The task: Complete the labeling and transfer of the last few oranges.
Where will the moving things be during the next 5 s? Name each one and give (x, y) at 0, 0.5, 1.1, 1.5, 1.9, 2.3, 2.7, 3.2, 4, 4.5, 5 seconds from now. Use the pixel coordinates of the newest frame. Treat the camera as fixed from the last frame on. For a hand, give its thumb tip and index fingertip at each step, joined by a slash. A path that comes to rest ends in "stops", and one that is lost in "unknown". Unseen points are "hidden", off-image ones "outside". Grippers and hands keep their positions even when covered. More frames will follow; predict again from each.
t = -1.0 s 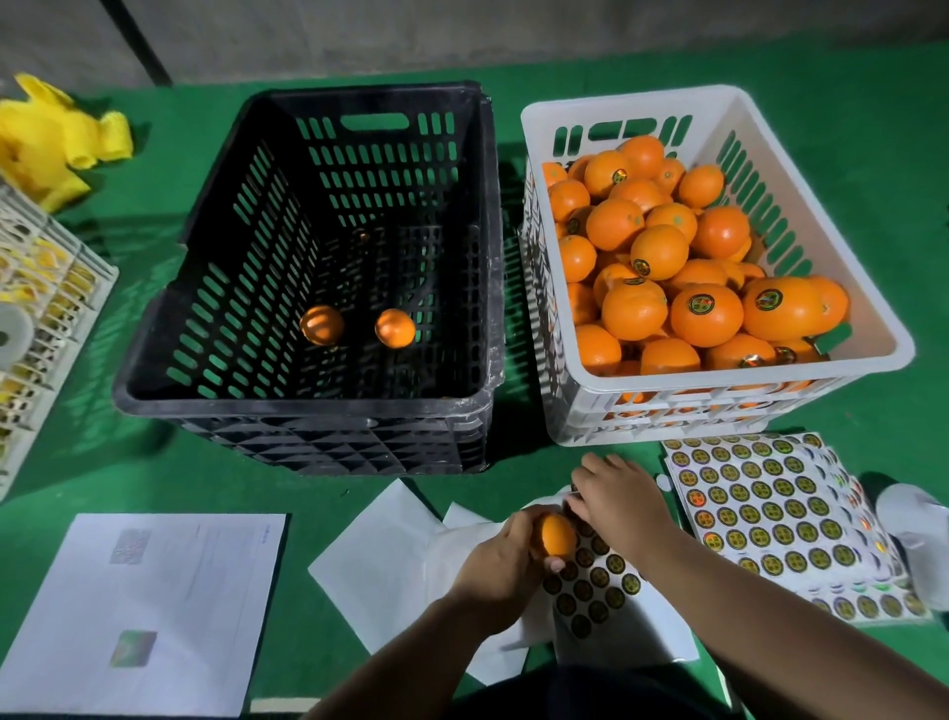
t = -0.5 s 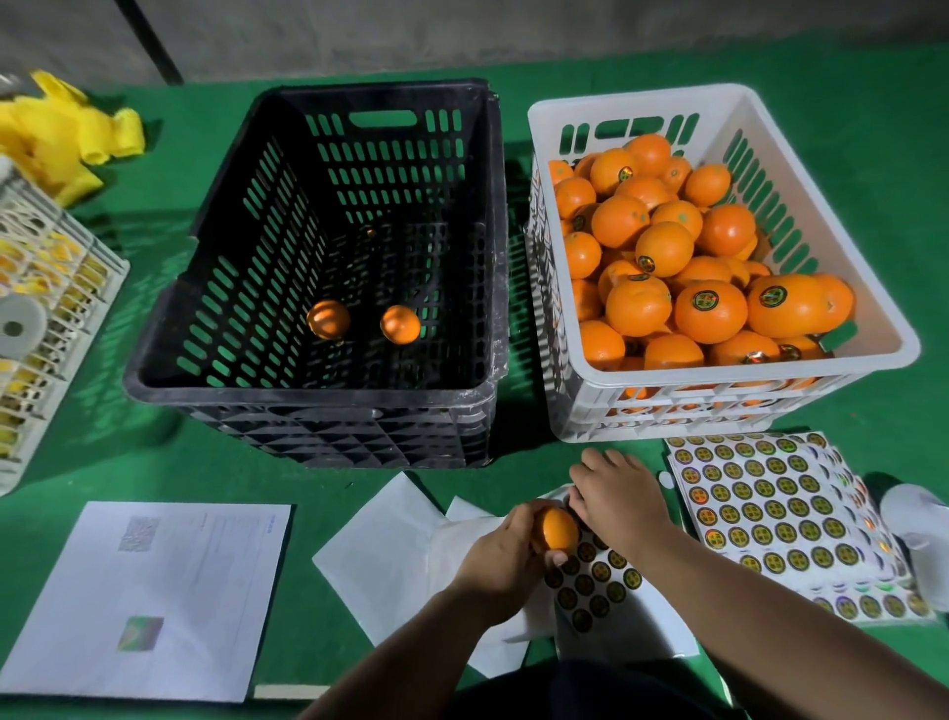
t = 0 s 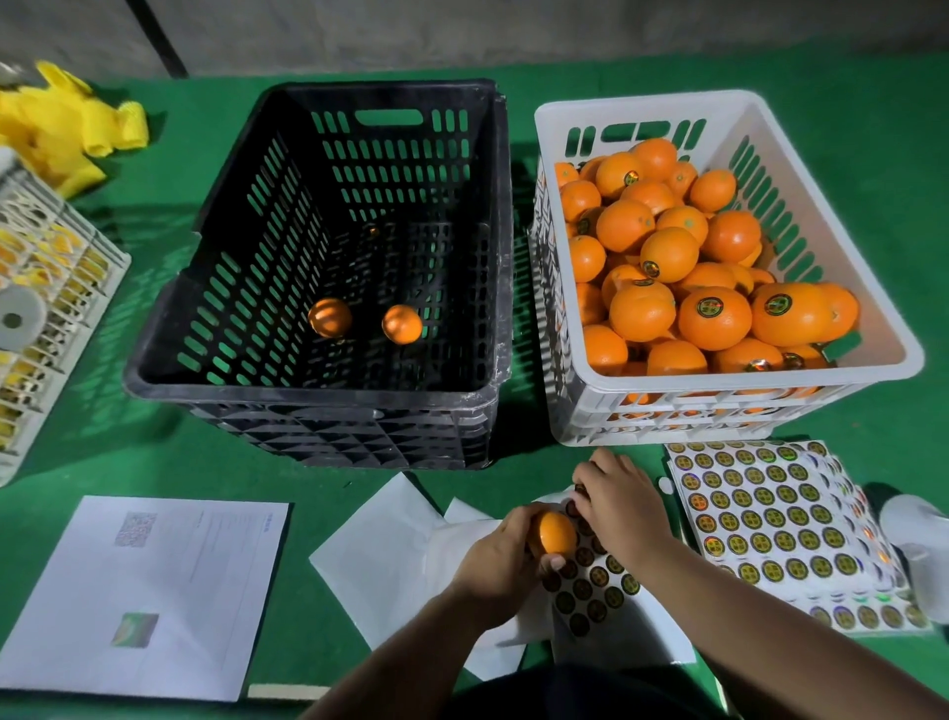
small orange: (555, 534) (555, 533) (553, 532) (549, 530) (551, 531) (549, 530) (550, 530) (549, 531) (545, 506) (566, 494) (646, 344)
partly used sheet of round stickers: (592, 566) (590, 565) (587, 553) (587, 550) (587, 550) (584, 550) (585, 549) (580, 544) (580, 544) (510, 545) (523, 534)
round black and gold sticker: hidden hidden (576, 480) (576, 480) (575, 480) (574, 486) (574, 487) (592, 483) (553, 511) hidden hidden
left hand: (572, 554)/(549, 507) (572, 556)/(548, 508) (566, 552)/(545, 504) (567, 552)/(543, 505) (566, 551)/(545, 503) (568, 551)/(545, 504) (568, 551)/(544, 503) (569, 551)/(545, 505) (560, 531)/(542, 485) (573, 518)/(564, 462) (531, 514)/(535, 491)
right hand: (571, 493)/(581, 482) (584, 500)/(590, 497) (577, 511)/(589, 486) (579, 503)/(585, 480) (564, 485)/(585, 480) (568, 486)/(579, 489) (564, 487)/(578, 488) (570, 476)/(575, 482) (554, 522)/(554, 504) (564, 485)/(552, 476) (616, 356)/(644, 305)

